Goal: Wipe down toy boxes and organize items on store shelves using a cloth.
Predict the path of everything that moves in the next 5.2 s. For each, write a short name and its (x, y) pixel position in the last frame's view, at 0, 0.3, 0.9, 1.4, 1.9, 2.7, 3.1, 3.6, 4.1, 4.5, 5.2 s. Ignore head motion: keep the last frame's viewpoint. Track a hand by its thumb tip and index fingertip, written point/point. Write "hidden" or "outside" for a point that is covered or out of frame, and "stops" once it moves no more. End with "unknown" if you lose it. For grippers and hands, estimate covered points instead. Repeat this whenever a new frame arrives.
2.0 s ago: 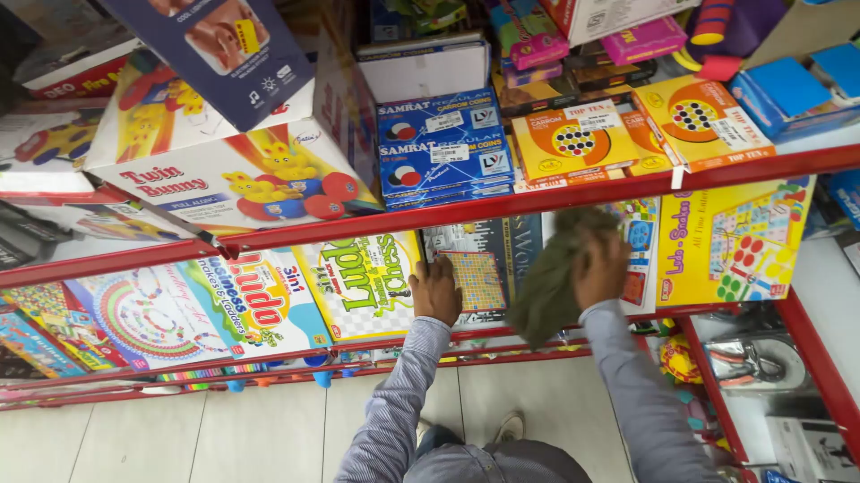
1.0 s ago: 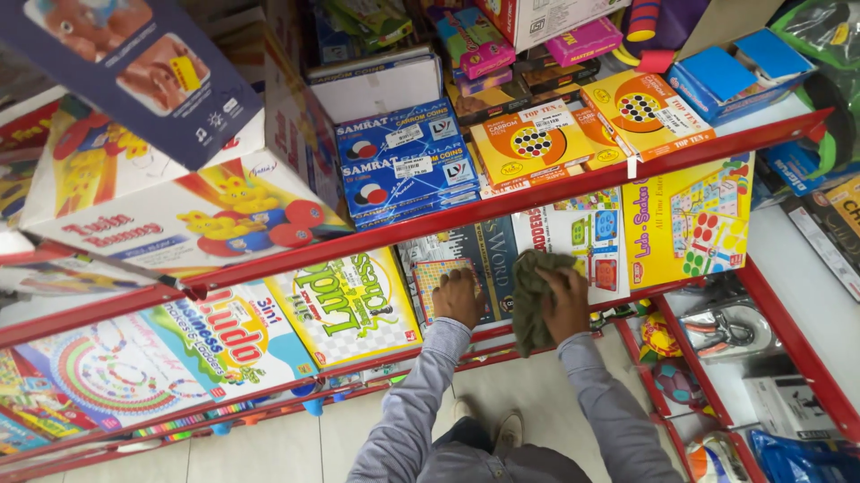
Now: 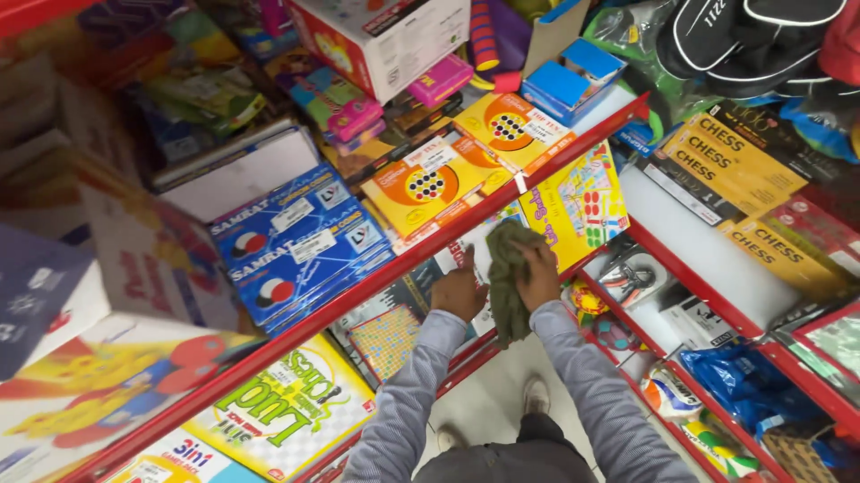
olive green cloth: (508, 275) (554, 248) (589, 222) (565, 236) (566, 238) (541, 295) (501, 300) (476, 330) (513, 355) (511, 357) (501, 347)
left hand: (486, 290)/(464, 244) (513, 274)/(495, 224) (525, 257)/(519, 214) (519, 256)/(499, 214) (511, 278)/(508, 241) (472, 362)/(459, 332) (462, 377)/(447, 341) (451, 366)/(433, 344) (493, 388)/(493, 380) (487, 366)/(477, 354) (467, 330)/(455, 323)
right hand: (518, 269)/(514, 243) (570, 226)/(583, 202) (593, 179)/(604, 149) (573, 244)/(570, 219) (572, 249)/(572, 224) (546, 286)/(540, 265) (507, 292)/(496, 270) (484, 324)/(463, 312) (528, 366)/(515, 346) (520, 367)/(517, 346) (505, 349)/(508, 331)

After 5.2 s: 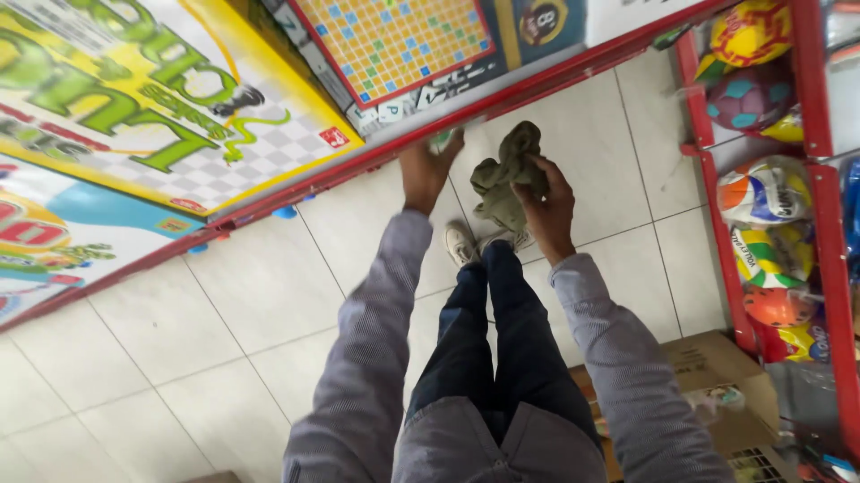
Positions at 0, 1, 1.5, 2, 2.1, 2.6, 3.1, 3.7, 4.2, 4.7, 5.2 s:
olive green cloth: (508, 178) (528, 257) (546, 286) (530, 251) (528, 245) (524, 253) (527, 225) (543, 220) (540, 223) (531, 245) (458, 390)
clear tub with green contents: (439, 140) (492, 282) (506, 281) (450, 268) (449, 275) (464, 275) (434, 148) hidden hidden hidden (513, 192)
left hand: (461, 141)/(444, 124) (515, 295)/(479, 246) (534, 318)/(493, 249) (498, 296)/(458, 233) (485, 289)/(431, 237) (483, 303)/(461, 242) (451, 147)/(422, 128) (446, 125)/(433, 116) (450, 135)/(435, 124) (488, 235)/(473, 212) (438, 404)/(432, 362)
right hand: (512, 183)/(528, 156) (516, 302)/(508, 272) (563, 242)/(545, 232) (561, 231)/(546, 205) (555, 233)/(544, 203) (541, 224)/(524, 212) (561, 216)/(541, 195) (575, 215)/(552, 200) (576, 217)/(553, 198) (562, 259)/(550, 211) (473, 405)/(483, 338)

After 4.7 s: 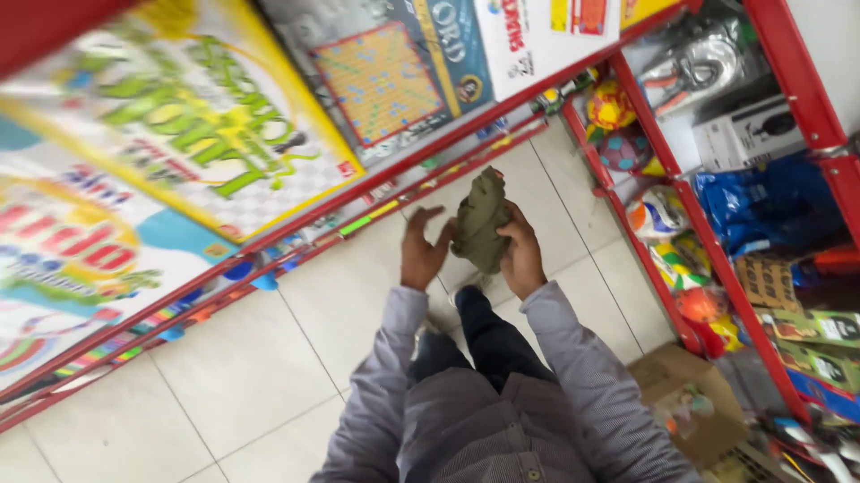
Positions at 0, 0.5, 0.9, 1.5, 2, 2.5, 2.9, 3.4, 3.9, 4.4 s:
olive green cloth: (481, 221) (432, 308) (302, 373) (102, 479) hidden hidden hidden outside hidden outside
left hand: (451, 224)/(439, 209) (419, 320)/(413, 291) (288, 400)/(272, 380) outside/(18, 480) unknown
right hand: (503, 227)/(492, 197) (444, 317)/(447, 263) (320, 387)/(307, 313) (173, 475)/(78, 460) unknown

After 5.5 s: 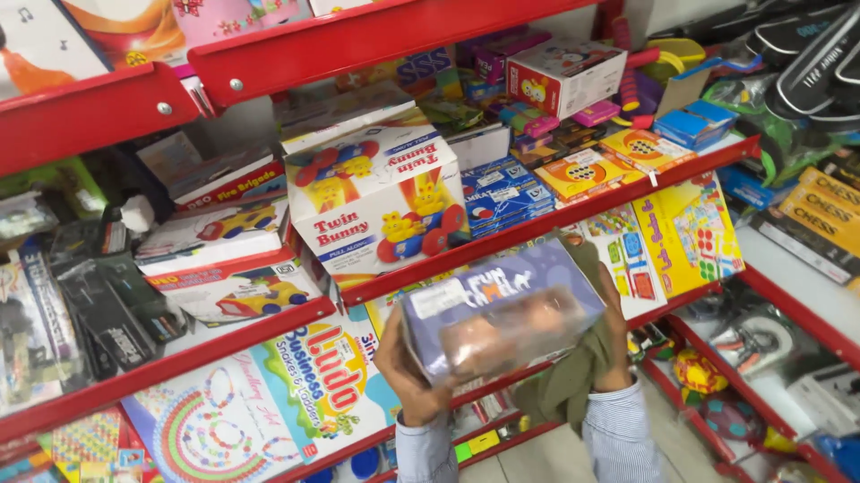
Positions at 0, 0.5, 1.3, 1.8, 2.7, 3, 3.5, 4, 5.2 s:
olive green cloth: (571, 369) (556, 352) (613, 224) (586, 194) (465, 174) (407, 210) (412, 201) (376, 205) (417, 269)
Fun Camel toy box: (500, 315) (501, 272) (541, 163) (519, 154) (535, 148) stops
Twin Bunny toy box: (376, 199) (376, 199) (376, 199) (376, 199) (398, 188) (381, 190) (390, 188) (405, 174) (401, 170)
left hand: (462, 365)/(412, 296) (494, 320)/(486, 278) (532, 189)/(498, 157) (500, 181)/(469, 166) (359, 220)/(347, 193) (340, 233)/(333, 203) (335, 233)/(330, 204) (336, 236)/(332, 205) (340, 246)/(327, 194)
right hand: (600, 288)/(588, 260) (555, 296)/(543, 283) (606, 181)/(615, 163) (577, 172)/(594, 156) (442, 188)/(431, 154) (401, 155)/(398, 130) (396, 153)/(385, 125) (347, 193)/(335, 175) (410, 262)/(408, 237)

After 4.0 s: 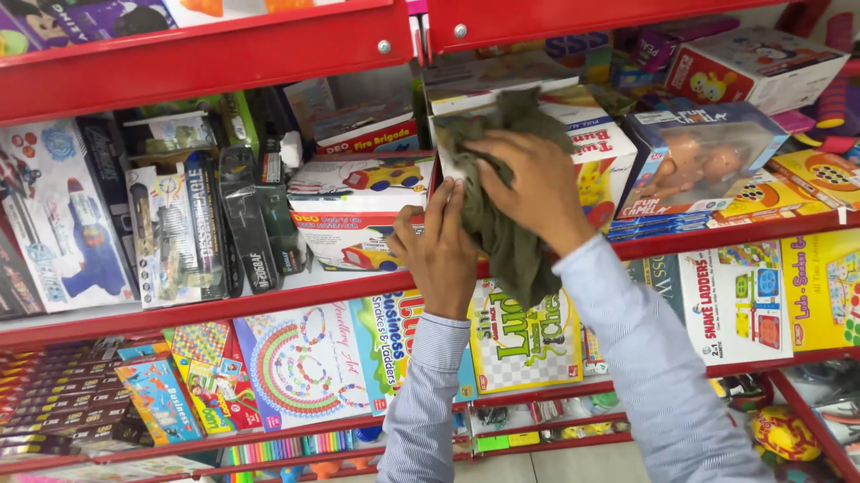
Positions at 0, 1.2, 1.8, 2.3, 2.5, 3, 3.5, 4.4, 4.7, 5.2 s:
olive green cloth: (504, 195) (513, 265) (521, 233) (425, 256) (422, 262) (406, 269) (408, 274) (409, 270) (406, 262) (402, 278)
red and white DEO toy car box: (360, 211) (360, 211) (360, 211) (360, 211) (365, 193) (350, 211) (359, 209) (366, 206) (361, 201) (360, 196)
left hand: (450, 218)/(458, 184) (449, 228)/(455, 171) (405, 236)/(398, 198) (328, 199)/(321, 169) (322, 195)/(319, 170) (310, 194)/(314, 178) (327, 201)/(319, 175) (322, 198)/(319, 181) (323, 195)/(318, 180) (325, 207)/(315, 191)
right hand: (475, 174)/(466, 151) (507, 255)/(513, 230) (504, 231)/(506, 211) (432, 218)/(437, 185) (425, 225)/(420, 195) (396, 204)/(391, 177) (398, 212)/(406, 175) (418, 211)/(416, 175) (410, 196)/(406, 171) (389, 211)/(385, 185)

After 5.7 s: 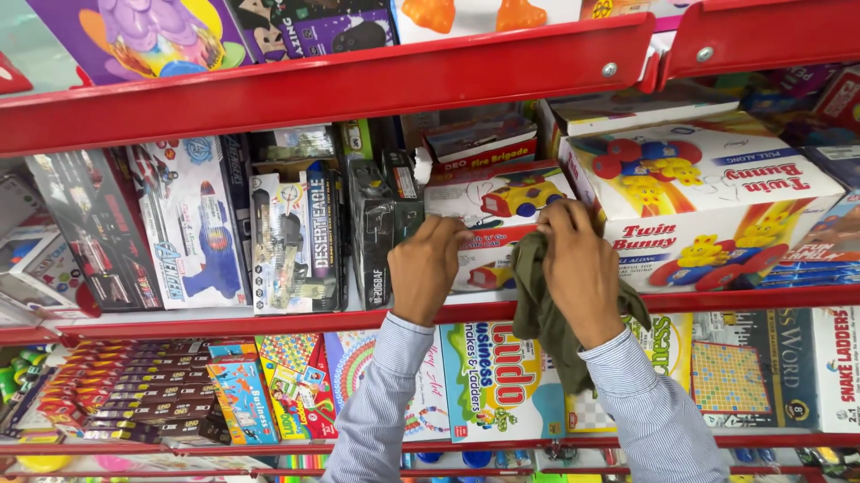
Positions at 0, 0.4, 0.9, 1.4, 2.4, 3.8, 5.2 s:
olive green cloth: (544, 306) (560, 304) (537, 256) (519, 252) (530, 239) (374, 332) (430, 318)
red and white DEO toy car box: (494, 228) (495, 233) (476, 241) (469, 235) (503, 220) stops
black plastic-wrapped toy boxes: (383, 231) (383, 231) (383, 231) (383, 231) (386, 218) (394, 213) (346, 192)
left hand: (464, 230)/(461, 232) (465, 240)/(465, 242) (463, 262)/(442, 238) (464, 259)/(446, 237) (397, 259)/(359, 229) (365, 138)/(391, 128) (324, 212)/(327, 149)
right hand: (547, 227)/(546, 219) (553, 225)/(565, 216) (487, 224)/(481, 187) (516, 200)/(528, 184) (534, 228)/(540, 211) (356, 262)/(402, 242) (387, 251)/(412, 198)

